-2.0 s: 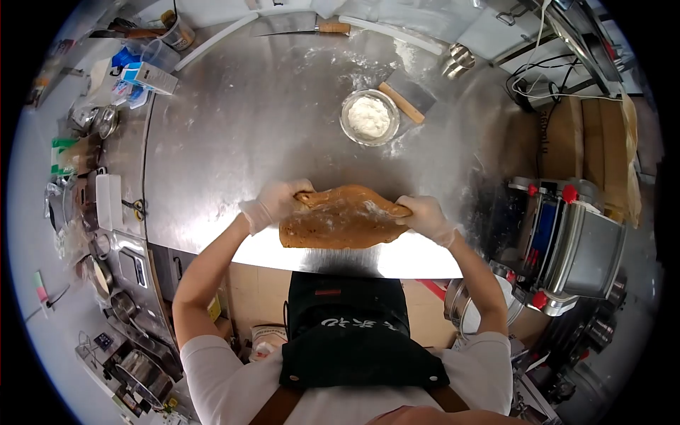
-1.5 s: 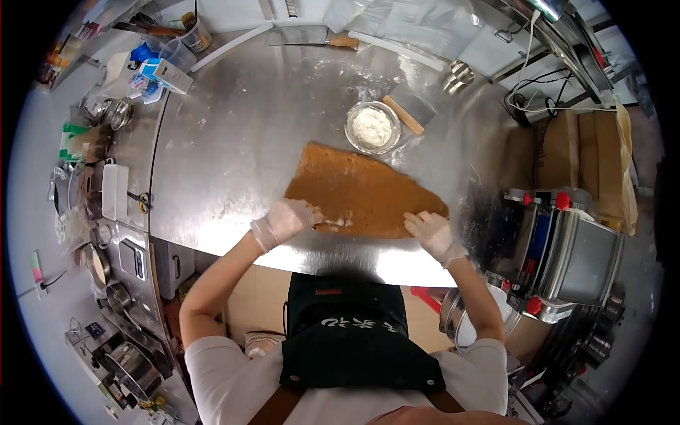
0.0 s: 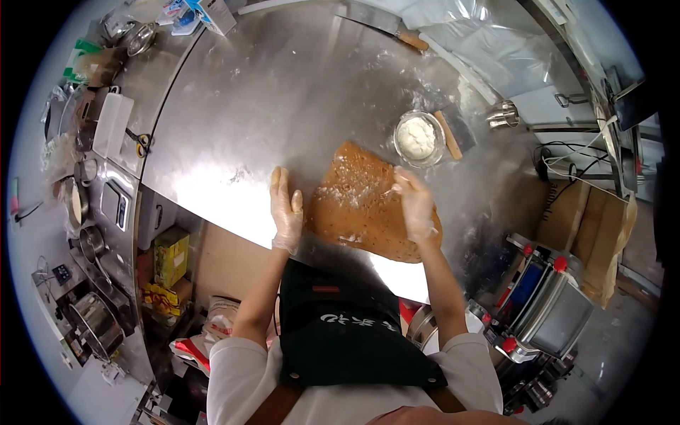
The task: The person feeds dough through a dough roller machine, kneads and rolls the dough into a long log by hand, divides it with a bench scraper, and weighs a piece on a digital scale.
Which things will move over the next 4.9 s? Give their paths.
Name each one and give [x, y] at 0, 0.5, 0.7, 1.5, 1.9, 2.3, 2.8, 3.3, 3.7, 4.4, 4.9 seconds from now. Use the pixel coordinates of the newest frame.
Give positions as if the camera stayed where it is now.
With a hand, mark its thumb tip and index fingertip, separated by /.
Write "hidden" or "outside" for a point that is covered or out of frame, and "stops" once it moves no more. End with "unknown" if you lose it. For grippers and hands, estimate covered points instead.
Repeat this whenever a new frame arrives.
brown dough sheet: [367, 204] [367, 204] [379, 205] [375, 206] [381, 209] [399, 212] [391, 214] [457, 264] stops
left hand: [298, 191]/[286, 168] [310, 194]/[295, 169] [342, 199]/[329, 167] [394, 267]/[410, 238] [420, 249]/[421, 226] [426, 256]/[445, 231] [367, 199]/[370, 161] [546, 257]/[534, 244] [565, 262]/[551, 263] [565, 258]/[550, 268] [556, 273]/[548, 251]
right hand: [392, 184]/[387, 175] [426, 171]/[433, 152] [396, 209]/[417, 186] [430, 231]/[448, 220] [437, 242]/[425, 241] [438, 227]/[422, 223] [417, 226]/[408, 215] [513, 329]/[524, 324] [542, 348]/[547, 345] stops

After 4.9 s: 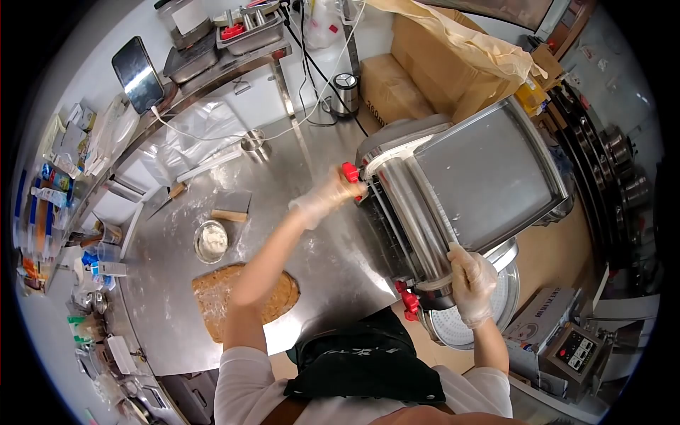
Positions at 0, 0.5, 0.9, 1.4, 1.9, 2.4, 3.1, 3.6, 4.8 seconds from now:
left hand: [362, 181]/[353, 174] [359, 179]/[354, 164] [347, 154]/[365, 185] [364, 185]/[344, 155] [416, 282]/[418, 309] [411, 290]/[421, 311] [414, 287]/[421, 313] [421, 314]/[414, 290] [387, 295]/[385, 278]
right hand: [458, 258]/[457, 248] [457, 259]/[456, 248] [453, 258]/[453, 247] [457, 258]/[455, 247] [458, 258]/[458, 246] [455, 254]/[458, 245] [459, 257]/[457, 245] [456, 255]/[454, 239] [412, 287]/[408, 273]

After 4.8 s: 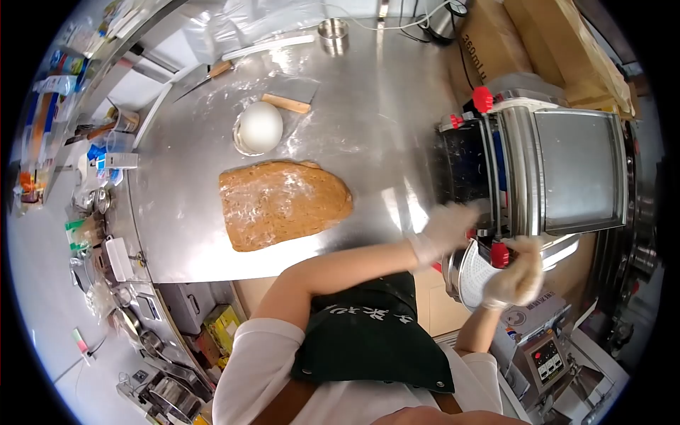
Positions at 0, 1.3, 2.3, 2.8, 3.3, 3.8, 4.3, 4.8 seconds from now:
brown dough sheet: [282, 203] [306, 211] [598, 170] [583, 170] [583, 171] [584, 175] [573, 173] [563, 173]
left hand: [463, 240]/[466, 221] [234, 193]/[257, 174] [571, 195]/[583, 157] [548, 202]/[565, 174] [543, 219]/[557, 206] [496, 134]/[492, 135] [481, 157]/[491, 157] [478, 166]/[484, 156]
right hand: [528, 246]/[533, 231] [319, 199]/[315, 193] [627, 157]/[622, 149] [622, 157]/[618, 148] [629, 151]/[622, 142] [650, 160]/[632, 140] [635, 159]/[639, 147] [612, 200]/[624, 175]

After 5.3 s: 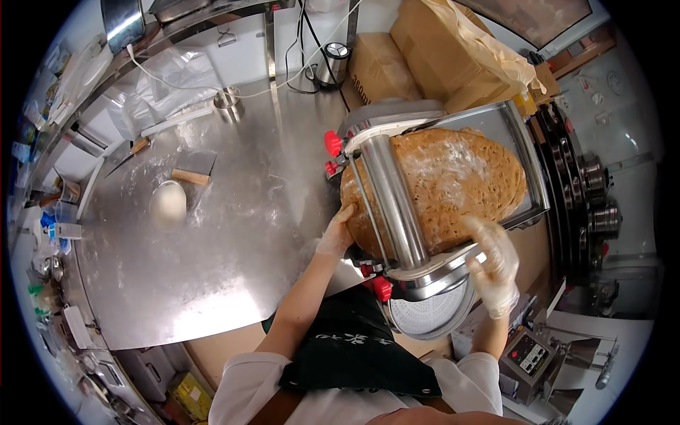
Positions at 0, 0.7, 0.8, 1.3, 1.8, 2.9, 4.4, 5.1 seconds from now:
brown dough sheet: [438, 191] [430, 193] [432, 197] [380, 211] [371, 211] hidden [298, 239] [262, 259]
left hand: [352, 205]/[362, 195] [334, 207]/[343, 200] [330, 207]/[339, 200] [319, 210]/[327, 200] [301, 213]/[316, 207] unknown
right hand: [460, 254]/[468, 220] [343, 270]/[345, 262] [347, 260]/[351, 250] [344, 248]/[355, 239] [331, 255]/[332, 250] [328, 287]/[325, 281] [370, 223]/[365, 213] [339, 237]/[337, 227]

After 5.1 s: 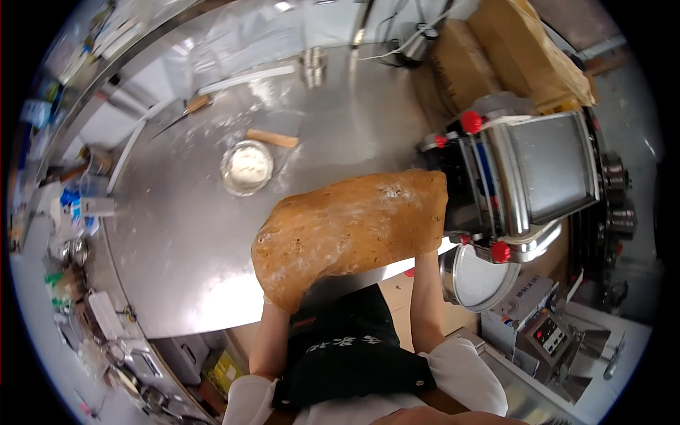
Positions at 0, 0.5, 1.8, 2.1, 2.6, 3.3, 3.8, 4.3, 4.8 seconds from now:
brown dough sheet: [348, 228] [265, 251] [265, 250] [268, 248] [264, 247] [259, 249] [251, 256] [260, 255] [252, 260]
left hand: [305, 259]/[292, 234] [180, 264]/[187, 261] [195, 248]/[189, 239] [189, 243]/[185, 230] [205, 230]/[189, 220] [219, 170]/[219, 172] [288, 235]/[287, 226] [235, 230]/[236, 220] [194, 239]/[194, 224]
right hand: [430, 208]/[426, 198] [353, 218]/[351, 207] [432, 255]/[434, 243] [486, 228]/[487, 221] [493, 230]/[492, 226] [350, 223]/[353, 214] [294, 232]/[287, 222] [239, 230]/[236, 220] [211, 242]/[210, 229]

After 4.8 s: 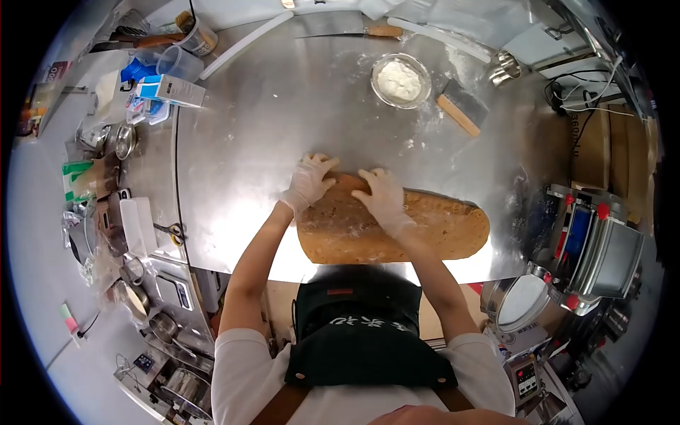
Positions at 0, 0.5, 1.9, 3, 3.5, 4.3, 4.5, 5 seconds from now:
brown dough sheet: [385, 224] [385, 223] [389, 233] [391, 235] [391, 235] [394, 241] [394, 241] [389, 241]
left hand: [333, 180]/[339, 163] [329, 212]/[329, 190] [352, 221]/[352, 197] [317, 181]/[306, 162] [306, 185]/[300, 166] [399, 255]/[418, 241] [401, 258]/[411, 234] [313, 240]/[332, 225]
right hand: [356, 192]/[361, 178] [344, 213]/[344, 192] [421, 219]/[419, 209] [444, 188]/[443, 190] [462, 182]/[460, 186] [449, 253]/[444, 241] [440, 245]/[445, 224] [354, 249]/[351, 218]

